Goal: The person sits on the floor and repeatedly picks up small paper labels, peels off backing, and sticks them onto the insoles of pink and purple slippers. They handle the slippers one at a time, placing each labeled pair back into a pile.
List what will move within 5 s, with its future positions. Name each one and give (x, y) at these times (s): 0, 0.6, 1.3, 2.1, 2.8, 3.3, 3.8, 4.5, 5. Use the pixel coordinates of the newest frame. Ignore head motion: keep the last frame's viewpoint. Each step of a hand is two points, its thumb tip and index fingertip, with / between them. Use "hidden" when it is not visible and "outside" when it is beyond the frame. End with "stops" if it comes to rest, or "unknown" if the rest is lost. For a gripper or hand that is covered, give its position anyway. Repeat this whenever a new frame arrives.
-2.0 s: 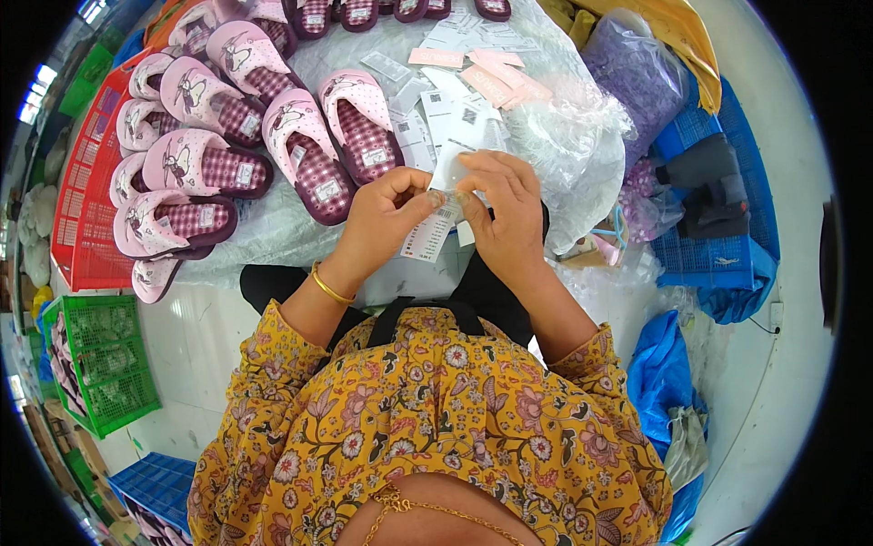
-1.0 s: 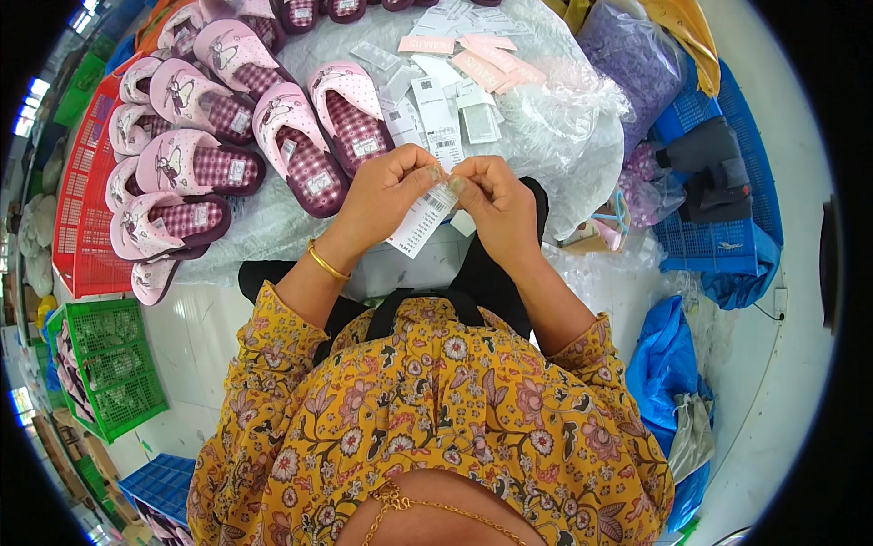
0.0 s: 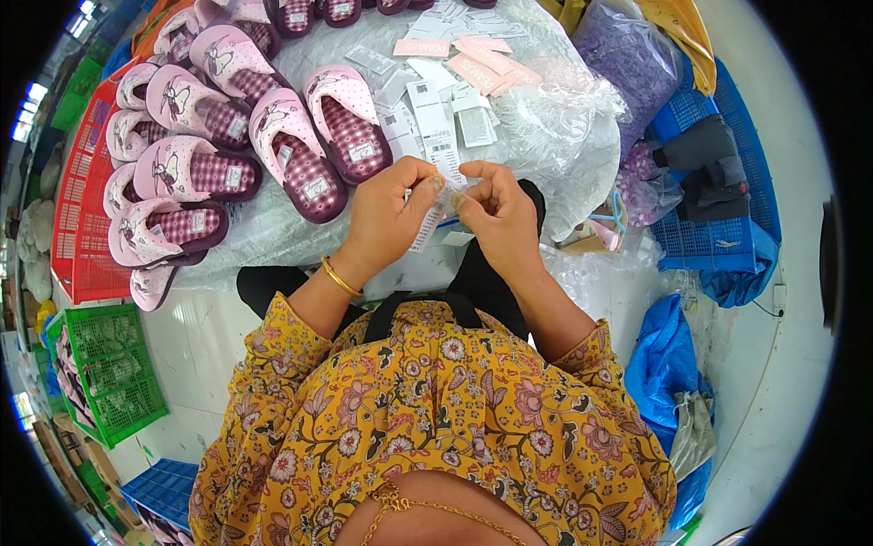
bunch of white hang tags on a string: (428, 225) (451, 246) (467, 221) (483, 220) (477, 194) (476, 179) (480, 193) (482, 206) (479, 205)
pale green printed label: hidden hidden hidden hidden (436, 53) (454, 87) (460, 93) (465, 150) (453, 199)
left hand: (435, 184)/(432, 182) (440, 207)/(439, 206) (389, 75)/(376, 58) (354, 69)/(353, 55) (425, 84)/(421, 81) (451, 120)/(446, 115) (447, 121)/(442, 112) (449, 140)/(455, 137) (451, 142)/(457, 144)
right hand: (457, 201)/(465, 174) (451, 221)/(453, 212) (471, 207)/(469, 198) (482, 208)/(482, 201) (472, 146)/(473, 128) (476, 138)/(475, 124) (476, 154)/(479, 129) (477, 165)/(476, 145) (474, 165)/(481, 140)

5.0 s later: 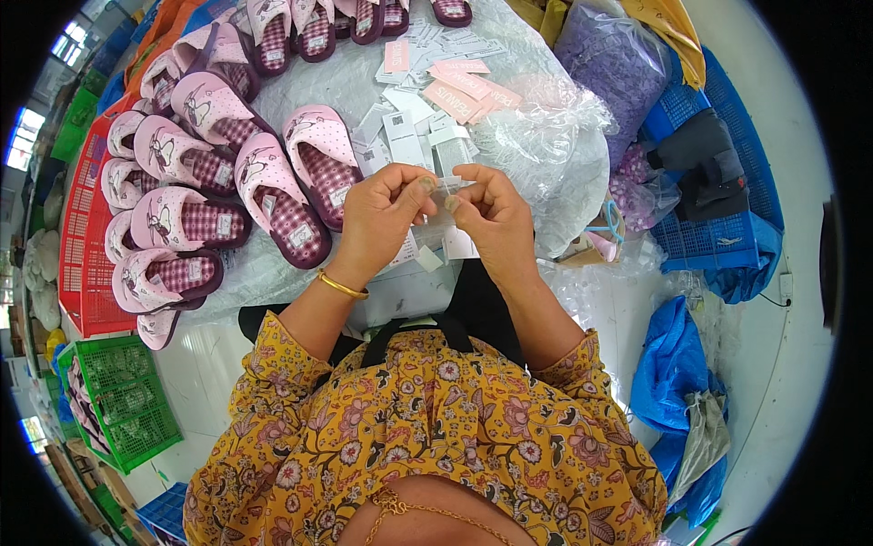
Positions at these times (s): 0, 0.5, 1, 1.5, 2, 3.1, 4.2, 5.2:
bunch of white hang tags on a string: (458, 243) (453, 240) (452, 266) (474, 261) (475, 258) (493, 209) (448, 283) (362, 270)
pale green printed label: (432, 239) (439, 224) (445, 210) (460, 216) (461, 245) hidden hidden hidden
small white label with black mark: hidden hidden hidden hidden hidden (448, 118) (434, 239) (350, 271)
left hand: (425, 182)/(432, 182) (433, 201)/(438, 204) (442, 221)/(436, 220) (419, 83)/(417, 78) (403, 29)/(420, 26) (438, 117)/(434, 108) (432, 222)/(429, 220) (304, 173)/(308, 162)
right hand: (450, 202)/(457, 175) (451, 211)/(456, 195) (460, 239)/(468, 226) (463, 249)/(459, 241) (485, 259)/(479, 255) (482, 159)/(491, 137) (445, 250)/(449, 237) (328, 193)/(332, 189)

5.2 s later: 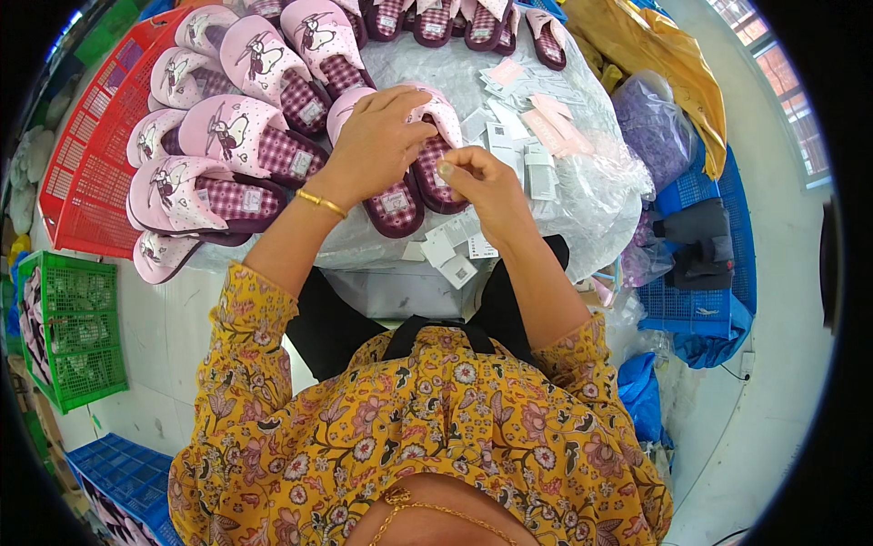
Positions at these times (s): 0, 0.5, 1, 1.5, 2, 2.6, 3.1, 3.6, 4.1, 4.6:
bunch of white hang tags on a string: (450, 254) (444, 256) (447, 249) (447, 249) (447, 250) (422, 268) (434, 254) (436, 252) (431, 205) (428, 204)
pale green printed label: hidden hidden (454, 241) (455, 243) (456, 245) hidden hidden (449, 262) (472, 203) hidden
left hand: (419, 143)/(428, 134) (406, 141)/(406, 142) (404, 145)/(411, 145) (402, 146)/(413, 144) (401, 147)/(413, 144) (406, 121)/(409, 119) (420, 106)/(420, 101) (410, 107)/(411, 106) (429, 75)/(431, 75) (432, 72)/(439, 75)
right hand: (442, 171)/(442, 169) (426, 175)/(437, 156) (420, 175)/(430, 157) (424, 173)/(429, 155) (417, 169)/(425, 155) (416, 157)/(426, 150) (432, 258)/(442, 217) (458, 233)/(455, 224) (493, 195)/(500, 178) (441, 190)/(441, 170)

